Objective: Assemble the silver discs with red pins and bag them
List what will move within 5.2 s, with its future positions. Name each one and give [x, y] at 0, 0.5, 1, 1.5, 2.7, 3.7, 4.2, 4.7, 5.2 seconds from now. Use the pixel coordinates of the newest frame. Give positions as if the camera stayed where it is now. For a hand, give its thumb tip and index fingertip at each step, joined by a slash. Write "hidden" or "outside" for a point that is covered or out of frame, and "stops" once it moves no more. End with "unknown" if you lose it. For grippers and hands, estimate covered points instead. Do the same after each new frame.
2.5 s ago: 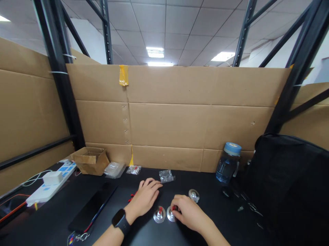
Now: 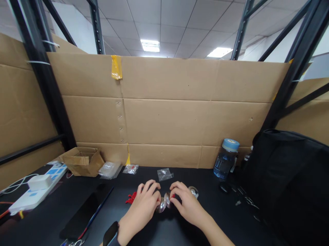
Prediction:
silver disc with red pin: [161, 205] [165, 195] [168, 197] [168, 196] [179, 195] [172, 197] [171, 194] [167, 193] [166, 191]
silver disc with red pin: [168, 200] [167, 195] [170, 197] [170, 196] [182, 195] [174, 197] [171, 194] [167, 193] [167, 191]
small clear zip bag: [164, 174] [164, 174] [164, 174] [164, 174] [165, 186] [166, 189] [166, 190] [165, 199] [167, 198]
left hand: [157, 199]/[160, 202] [162, 193]/[163, 195] [164, 195]/[164, 196] [164, 194]/[164, 189] [165, 206]/[172, 201] [164, 216]/[174, 209] [163, 225]/[174, 214] [155, 219]/[165, 218] [163, 205]/[163, 203]
right hand: [173, 199]/[171, 202] [171, 195]/[170, 198] [171, 193]/[167, 187] [171, 194]/[168, 186] [182, 200]/[178, 193] [178, 202]/[176, 200] [176, 197]/[174, 195] [170, 201]/[168, 190] [175, 201]/[171, 198]

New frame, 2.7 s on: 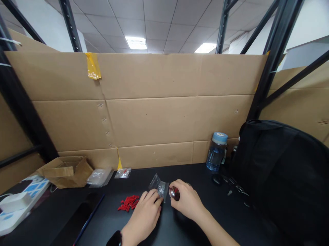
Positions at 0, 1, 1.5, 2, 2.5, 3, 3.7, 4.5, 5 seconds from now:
silver disc with red pin: [173, 193] [167, 196] [165, 193] [161, 193] [160, 191] [160, 195] [161, 198] [145, 181] [136, 183]
silver disc with red pin: [175, 193] [168, 196] [166, 193] [161, 193] [161, 191] [160, 195] [162, 198] [145, 181] [137, 183]
small clear zip bag: [159, 187] [160, 189] [159, 191] [160, 200] [162, 198] [160, 192] [162, 197] [145, 180] [137, 182]
left hand: [159, 207]/[166, 200] [159, 218]/[169, 209] [158, 226]/[168, 213] [149, 222]/[160, 219] [158, 206]/[157, 204] [153, 193]/[153, 198] [155, 201]/[160, 197] [140, 185]/[140, 187] [132, 186]/[133, 181]
right hand: [176, 198]/[171, 192] [173, 201]/[170, 199] [171, 196]/[169, 194] [164, 201]/[162, 190] [169, 200]/[165, 197] [169, 194]/[167, 189] [172, 200]/[163, 195] [170, 184]/[169, 184] [170, 187]/[169, 192]

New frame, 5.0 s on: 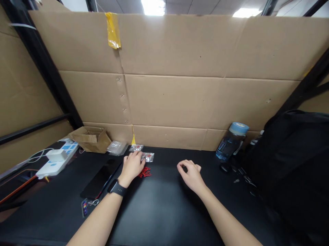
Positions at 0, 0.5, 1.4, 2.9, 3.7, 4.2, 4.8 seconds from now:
silver disc with red pin: [148, 158] [149, 151] hidden hidden hidden hidden hidden
silver disc with red pin: [149, 158] [150, 151] hidden hidden hidden hidden hidden
shiny silver disc: hidden hidden [193, 170] [193, 170] [194, 170] [179, 168] [169, 172]
small red pin: hidden hidden hidden hidden [159, 165] [162, 165] [167, 169]
left hand: [145, 159]/[145, 156] [153, 159]/[153, 155] [147, 168]/[148, 170] [153, 162]/[154, 163] [159, 166]/[160, 166] [161, 165]/[161, 166] [166, 169]/[166, 170]
right hand: [179, 166]/[178, 169] [178, 167]/[176, 169] [193, 175]/[190, 165] [194, 175]/[191, 166] [194, 176]/[191, 167] [179, 175]/[178, 163] [166, 182]/[170, 166]

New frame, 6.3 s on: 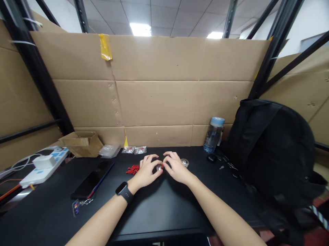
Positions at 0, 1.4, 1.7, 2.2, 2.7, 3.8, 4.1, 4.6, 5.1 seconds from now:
shiny silver disc: [160, 167] [165, 171] stops
shiny silver disc: [185, 163] [184, 161] [183, 162] [182, 161] [181, 159] [162, 161] stops
small red pin: hidden hidden hidden hidden [151, 171] [156, 161] [158, 163] stops
left hand: [161, 170]/[163, 165] [147, 171]/[148, 173] [150, 170]/[152, 169] [145, 164]/[147, 164] [150, 170]/[148, 171] [155, 160]/[155, 162] [156, 162]/[158, 162] stops
right hand: [165, 164]/[164, 165] [185, 168]/[182, 161] [185, 166]/[182, 161] [184, 165]/[182, 160] [182, 164]/[180, 159] [163, 167]/[162, 157] [160, 168]/[159, 158] [159, 169]/[161, 159] [159, 168]/[162, 160]

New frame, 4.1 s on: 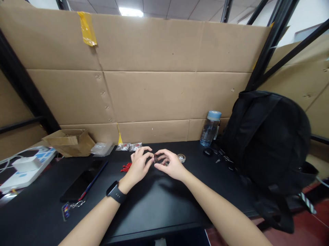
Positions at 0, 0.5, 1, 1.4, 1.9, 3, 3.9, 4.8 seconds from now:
shiny silver disc: [156, 159] [155, 159] [156, 159] [156, 158] [154, 158] [160, 167] [163, 167] [163, 167]
small red pin: [154, 159] [155, 159] [155, 159] hidden hidden hidden [166, 164] [165, 165]
left hand: [152, 159]/[154, 159] [153, 159]/[154, 160] [153, 159]/[155, 159] [153, 158]/[155, 159] [153, 158]/[154, 159] [158, 167]/[156, 168] [103, 152]/[101, 148] [110, 153]/[106, 145]
right hand: [156, 165]/[156, 155] [155, 167]/[157, 156] [155, 165]/[158, 157] [155, 165]/[158, 156] [155, 164]/[157, 158] [160, 166]/[159, 163] [164, 167]/[162, 167] [163, 168]/[161, 167]

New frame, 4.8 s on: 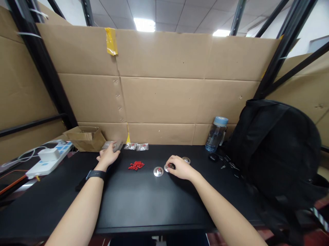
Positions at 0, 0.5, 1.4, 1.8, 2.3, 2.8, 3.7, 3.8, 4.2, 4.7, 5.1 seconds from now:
shiny silver disc: [158, 172] [158, 172] [170, 174] [164, 172] [164, 165] [166, 156] [168, 156] [168, 157] [171, 158] [180, 150] [172, 155]
shiny silver disc: [168, 168] [168, 168] [169, 170] [169, 169] [167, 167] [164, 158] [163, 159] [163, 160] [163, 162] [174, 153] [167, 157]
small red pin: [170, 166] [170, 166] [171, 167] [172, 166] hidden hidden [166, 157] [165, 158] hidden hidden hidden
small clear zip bag: hidden [114, 144] [173, 151] [173, 151] [173, 151] [173, 151] [173, 151] [173, 151] [173, 151] [173, 151] [167, 154]
left hand: [119, 150]/[116, 143] [116, 147]/[111, 139] [163, 168]/[162, 170] [160, 168]/[158, 171] [157, 162]/[160, 163] [158, 157]/[159, 159] [160, 159]/[161, 160] [160, 159]/[161, 160] [160, 159]/[160, 161] [159, 160]/[160, 160] [155, 161]/[159, 158]
right hand: [168, 169]/[166, 168] [169, 168]/[166, 168] [172, 170]/[168, 170] [173, 167]/[170, 168] [171, 164]/[169, 166] [167, 158]/[166, 159] [165, 158]/[165, 159] [165, 159]/[165, 157] [164, 160]/[161, 155] [169, 156]/[169, 148] [168, 160]/[166, 154]

